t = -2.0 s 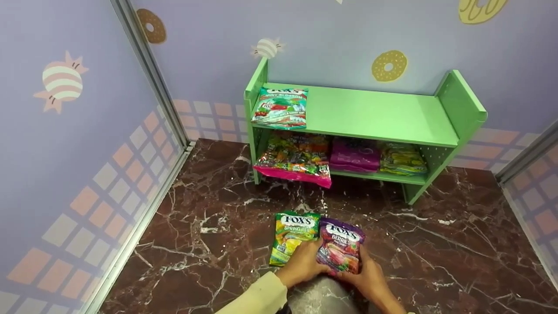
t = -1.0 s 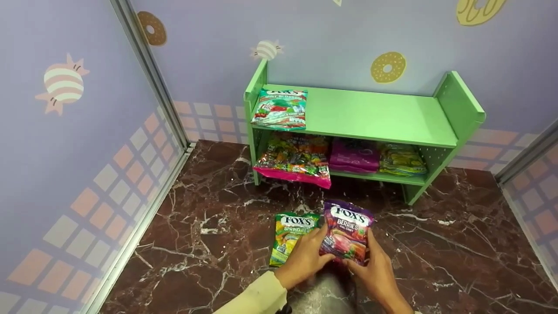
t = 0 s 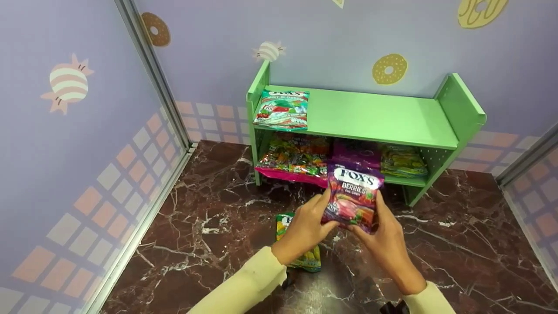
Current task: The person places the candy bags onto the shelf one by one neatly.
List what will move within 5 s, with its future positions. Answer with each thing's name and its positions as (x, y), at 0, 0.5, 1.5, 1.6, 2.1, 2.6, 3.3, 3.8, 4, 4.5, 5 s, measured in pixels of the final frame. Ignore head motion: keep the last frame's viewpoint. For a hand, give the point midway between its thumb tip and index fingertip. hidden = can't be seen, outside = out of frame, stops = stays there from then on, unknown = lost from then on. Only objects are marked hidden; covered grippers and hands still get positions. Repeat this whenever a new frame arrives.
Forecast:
purple Fox's Berries candy bag: (353, 196) (354, 170) (348, 131) (347, 130) (344, 127) (341, 121) (340, 113) stops
left hand: (333, 200) (333, 177) (331, 137) (331, 135) (334, 130) (332, 125) (329, 120) (329, 115) (329, 115) (328, 124) (320, 148)
right hand: (362, 205) (362, 180) (358, 137) (357, 135) (352, 133) (349, 129) (348, 122) (349, 118) (349, 118) (347, 121) (347, 151)

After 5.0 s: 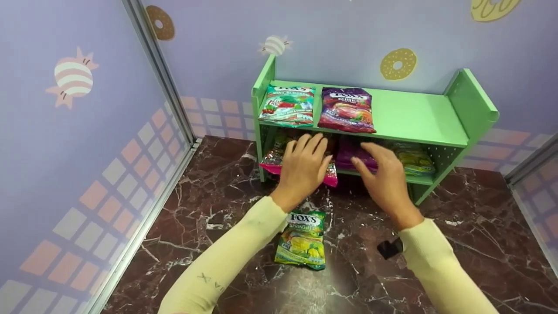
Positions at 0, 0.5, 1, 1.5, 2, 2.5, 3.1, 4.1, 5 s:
green Fox's Spring Tea candy bag: (302, 239) (302, 239) (302, 239) (302, 239) (302, 239) (302, 239) (302, 238) (303, 234) (311, 233)
left hand: (327, 145) (313, 162) (300, 173) (287, 188) (283, 204) (281, 218) (282, 228) (291, 237) (299, 240)
right hand: (354, 148) (348, 172) (340, 192) (330, 207) (324, 221) (318, 233) (313, 241) (309, 239) (318, 240)

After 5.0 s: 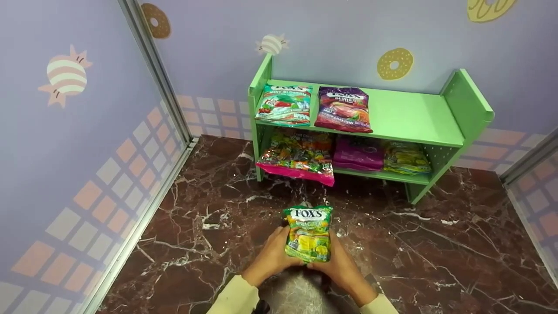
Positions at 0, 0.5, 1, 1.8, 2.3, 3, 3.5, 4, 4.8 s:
green Fox's Spring Tea candy bag: (308, 233) (318, 229) (327, 224) (355, 206) (374, 187) (395, 159) (404, 143) (403, 132) (401, 117)
left hand: (296, 240) (303, 236) (310, 230) (333, 213) (352, 195) (371, 169) (381, 149) (389, 135) (386, 122)
right hand: (314, 240) (325, 236) (334, 232) (361, 216) (381, 199) (400, 168) (411, 151) (413, 137) (412, 126)

